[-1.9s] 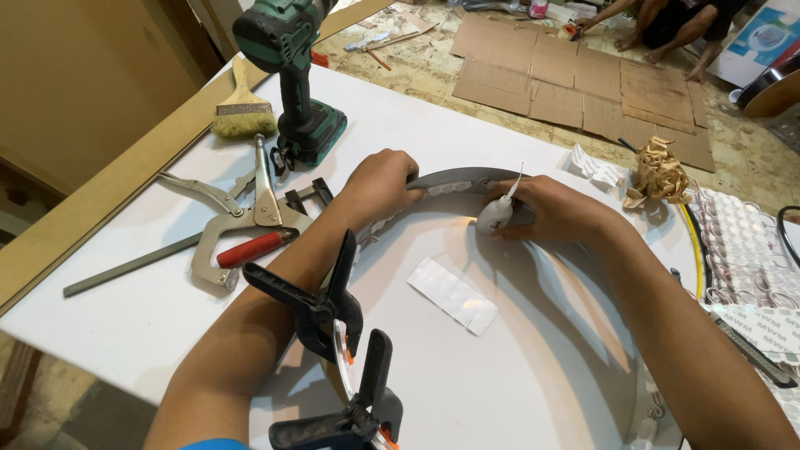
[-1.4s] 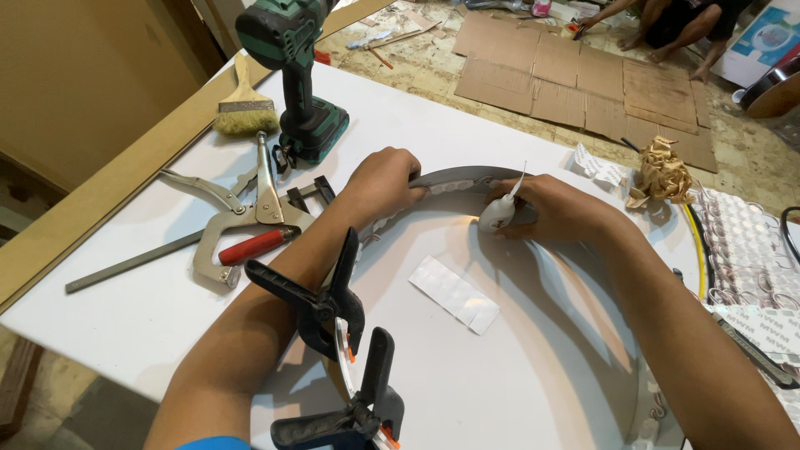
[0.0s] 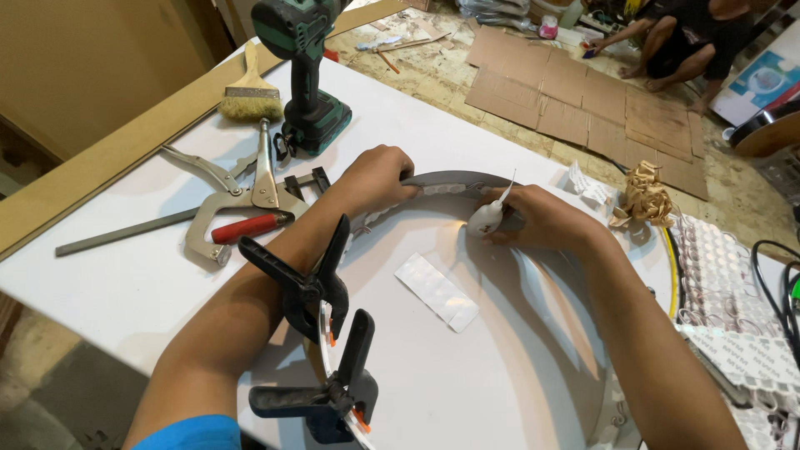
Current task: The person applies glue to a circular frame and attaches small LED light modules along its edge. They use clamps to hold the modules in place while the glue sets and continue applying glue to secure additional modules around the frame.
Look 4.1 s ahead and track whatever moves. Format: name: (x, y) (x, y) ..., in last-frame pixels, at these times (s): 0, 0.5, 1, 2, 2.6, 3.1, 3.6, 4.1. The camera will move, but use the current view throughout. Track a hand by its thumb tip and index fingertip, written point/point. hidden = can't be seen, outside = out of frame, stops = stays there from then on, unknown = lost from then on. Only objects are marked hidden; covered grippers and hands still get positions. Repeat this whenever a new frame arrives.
white glue bottle with thin nozzle: (485, 217) (487, 214) (489, 218) (475, 242) (517, 247) stops
grey circular frame with LED modules: (475, 344) (476, 345) (474, 340) (466, 366) (465, 365) (466, 369) (467, 368) (479, 356)
left hand: (413, 188)/(407, 189) (411, 187)/(405, 190) (416, 189)/(406, 191) (397, 216)/(389, 216) (394, 227)/(390, 217) (387, 222)/(394, 212) (388, 225)/(386, 217) (373, 240)/(392, 200)
right hand: (488, 245)/(477, 208) (486, 240)/(476, 205) (492, 237)/(486, 218) (480, 264)/(485, 251) (508, 276)/(518, 241) (418, 227)/(410, 202) (415, 208)/(408, 199) (439, 198)/(436, 190)

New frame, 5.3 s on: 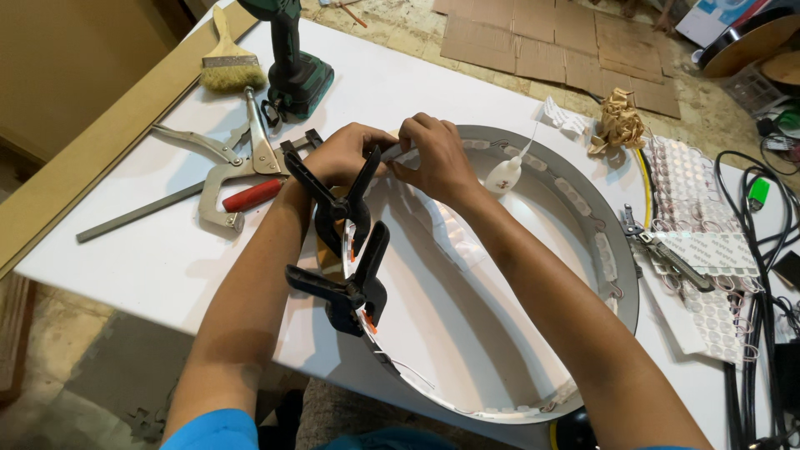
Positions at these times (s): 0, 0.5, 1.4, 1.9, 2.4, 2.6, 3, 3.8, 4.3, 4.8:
left hand: (385, 172)/(403, 153) (383, 167)/(404, 151) (389, 166)/(405, 157) (391, 167)/(405, 160) (401, 168)/(403, 155) (397, 169)/(401, 156) (395, 167)/(402, 158) (392, 168)/(402, 156) stops
right hand: (395, 168)/(405, 150) (393, 165)/(402, 153) (394, 162)/(395, 160) (398, 164)/(399, 158) (398, 169)/(403, 159) (397, 170)/(401, 165) (396, 173)/(397, 169) (400, 203)/(399, 201) (404, 194)/(398, 188) (395, 171)/(397, 166)

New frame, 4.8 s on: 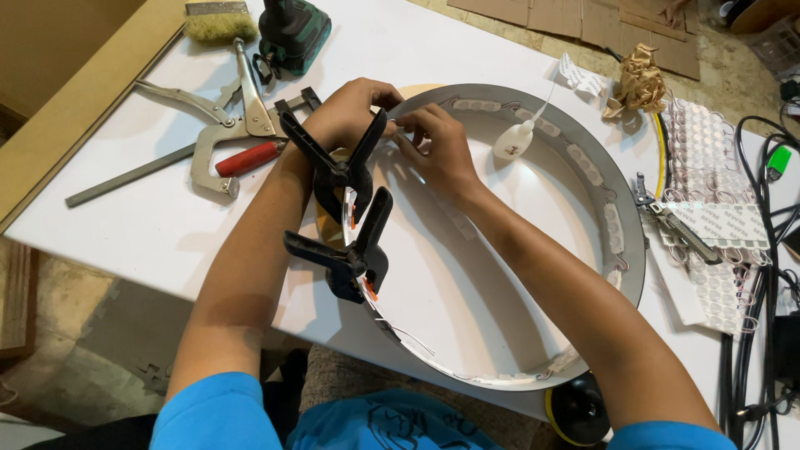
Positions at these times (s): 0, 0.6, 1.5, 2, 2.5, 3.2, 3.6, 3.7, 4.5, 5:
left hand: (389, 130)/(411, 117) (393, 128)/(408, 119) (388, 127)/(410, 118) (386, 127)/(407, 121) (392, 127)/(401, 120) (385, 132)/(404, 122) (387, 131)/(399, 123) (386, 131)/(392, 123) (385, 132)/(382, 115) (384, 133)/(387, 129)
right hand: (397, 133)/(399, 128) (398, 130)/(394, 125) (388, 141)/(387, 139) (392, 151)/(390, 157) (392, 149)/(385, 144) (398, 155)/(391, 147) (398, 121)/(397, 104) (392, 121)/(392, 105) (393, 119)/(397, 107) (398, 127)/(395, 106)

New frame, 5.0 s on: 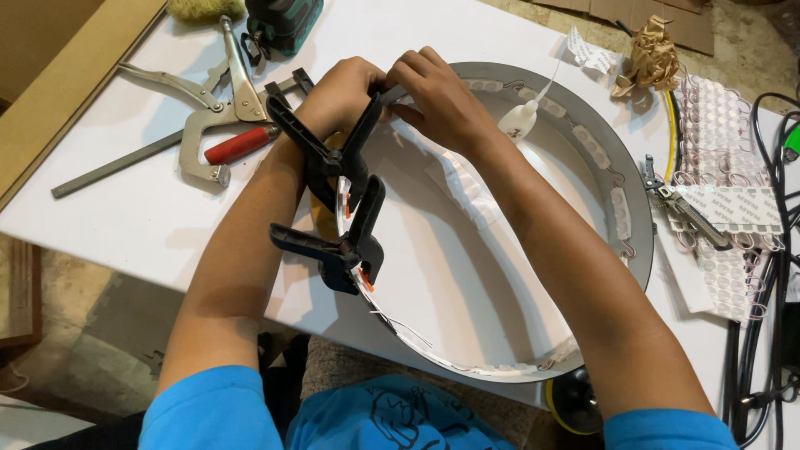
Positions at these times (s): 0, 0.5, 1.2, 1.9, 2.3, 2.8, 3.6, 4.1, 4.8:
white glue bottle with thin nozzle: (518, 120) (518, 120) (518, 120) (516, 119) (497, 130) (486, 117) (475, 113) (475, 111) (488, 105)
right hand: (394, 109)/(391, 88) (392, 114)/(395, 90) (419, 133)/(420, 113) (507, 133)/(519, 109) (492, 141)/(488, 109) (483, 123)/(471, 101) (474, 119)/(459, 96) (470, 118)/(458, 92) (483, 111)/(474, 90)

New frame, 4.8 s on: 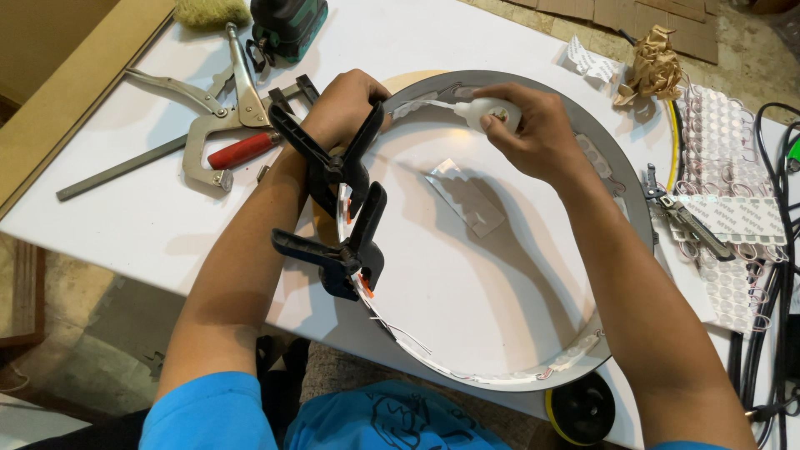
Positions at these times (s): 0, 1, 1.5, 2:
white glue bottle with thin nozzle: (489, 114) (505, 123) stops
left hand: (383, 124)/(391, 126) (382, 122)/(378, 126) (377, 120)/(371, 125) (377, 130)/(372, 124)
right hand: (484, 119)/(475, 99) (508, 100)/(544, 53) (388, 115)/(389, 94) (391, 114)/(393, 96)

